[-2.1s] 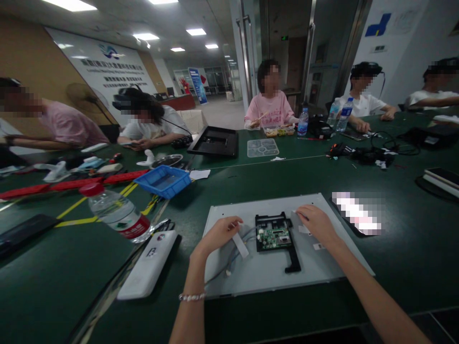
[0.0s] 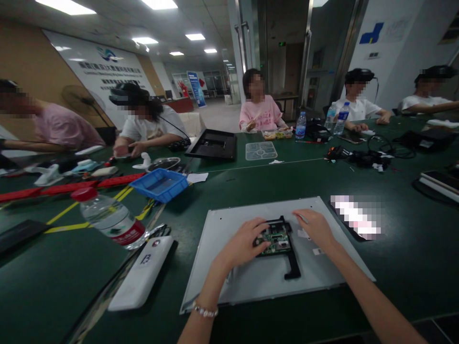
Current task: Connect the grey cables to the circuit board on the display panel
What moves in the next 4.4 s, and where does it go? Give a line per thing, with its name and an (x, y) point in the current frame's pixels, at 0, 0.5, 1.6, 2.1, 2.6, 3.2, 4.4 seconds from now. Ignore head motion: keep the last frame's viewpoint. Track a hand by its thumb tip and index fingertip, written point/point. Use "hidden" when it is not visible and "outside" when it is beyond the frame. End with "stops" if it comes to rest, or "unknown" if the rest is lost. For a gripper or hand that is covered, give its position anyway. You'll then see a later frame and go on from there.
short white ribbon cable: (303, 233) hidden hidden hidden (304, 232) (306, 231) (294, 238)
left hand: (267, 244)/(271, 226) (272, 255)/(275, 231) (271, 256)/(274, 230) (271, 256)/(275, 230) (272, 256)/(275, 230) (272, 256)/(275, 230) (288, 259)/(296, 242)
right hand: (298, 216)/(291, 213) (278, 221)/(273, 221) (276, 221)/(273, 222) (277, 220)/(274, 221) (309, 229)/(304, 222) (305, 232)/(302, 232) (296, 240)/(290, 234)

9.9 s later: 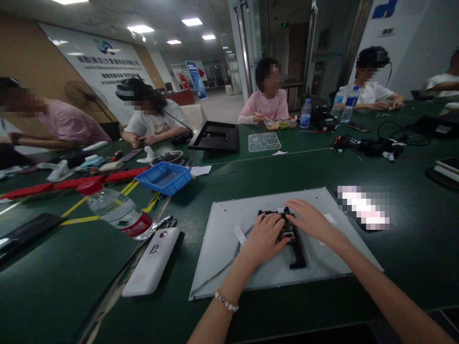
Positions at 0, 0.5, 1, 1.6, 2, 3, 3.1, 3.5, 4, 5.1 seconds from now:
left hand: (289, 240)/(289, 223) (289, 240)/(289, 224) (286, 243)/(280, 215) (286, 242)/(280, 215) unknown
right hand: (290, 215)/(284, 206) (286, 207)/(282, 207) (293, 205)/(287, 204) (282, 212)/(278, 211) stops

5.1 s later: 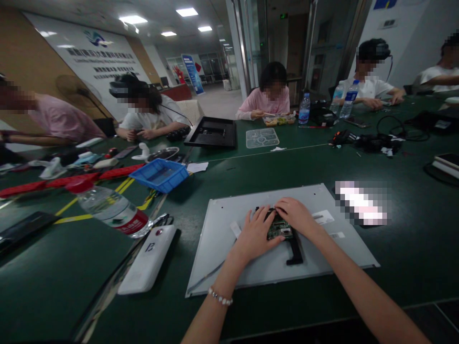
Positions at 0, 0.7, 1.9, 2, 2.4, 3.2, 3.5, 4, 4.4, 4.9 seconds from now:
grey cables with white tape: (236, 232) (236, 232) (236, 232) (236, 232) (236, 232) (236, 232) (236, 232) (236, 232) (241, 234) (246, 236)
left hand: (284, 239)/(278, 212) (283, 239)/(279, 213) (284, 239)/(291, 221) (284, 238)/(292, 223) (285, 238)/(295, 227) (285, 241)/(296, 232) (286, 241)/(295, 232) (286, 241)/(296, 232) (270, 235)/(277, 222) (242, 240)/(244, 225)
right hand: (278, 209)/(274, 210) (283, 207)/(278, 205) (298, 226)/(293, 226) (296, 228)/(292, 227) (297, 226)/(293, 226) (298, 229)/(292, 228) stops

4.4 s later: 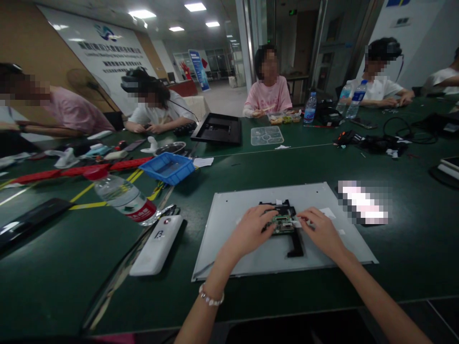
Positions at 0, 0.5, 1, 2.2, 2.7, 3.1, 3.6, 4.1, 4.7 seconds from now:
left hand: (273, 227)/(280, 215) (245, 231)/(248, 218) (242, 226)/(246, 220) (241, 227)/(243, 221) (243, 230)/(241, 218) (241, 230)/(244, 225) (238, 228)/(241, 219) (243, 231)/(246, 229) (243, 231)/(245, 228)
right hand: (303, 220)/(297, 219) (302, 223)/(295, 221) (293, 223)/(284, 219) (255, 247)/(253, 249) (253, 244)/(250, 243) (253, 246)/(251, 246) (251, 245)/(248, 244) (251, 245)/(248, 245) (246, 264)/(245, 248)

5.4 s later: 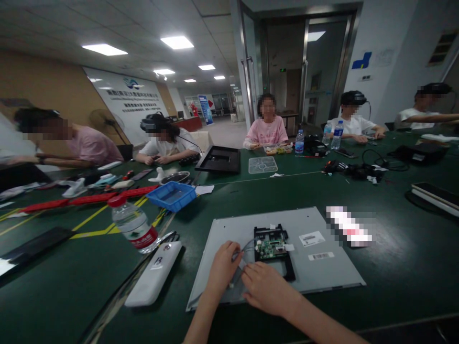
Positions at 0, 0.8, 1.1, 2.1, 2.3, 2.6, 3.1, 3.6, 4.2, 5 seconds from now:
left hand: (240, 254)/(243, 253) (235, 263)/(239, 257) (236, 262)/(239, 256) (241, 263)/(242, 253) (250, 268)/(251, 256) (248, 271)/(250, 257) (239, 263)/(244, 256) stops
right hand: (243, 298)/(244, 281) (241, 292)/(240, 273) (242, 295)/(241, 278) (284, 237)/(277, 234) (299, 232)/(293, 229) (301, 235)/(297, 231) (300, 240)/(296, 237) (295, 244)/(292, 241) (302, 228)/(305, 249) (300, 226)/(300, 242)

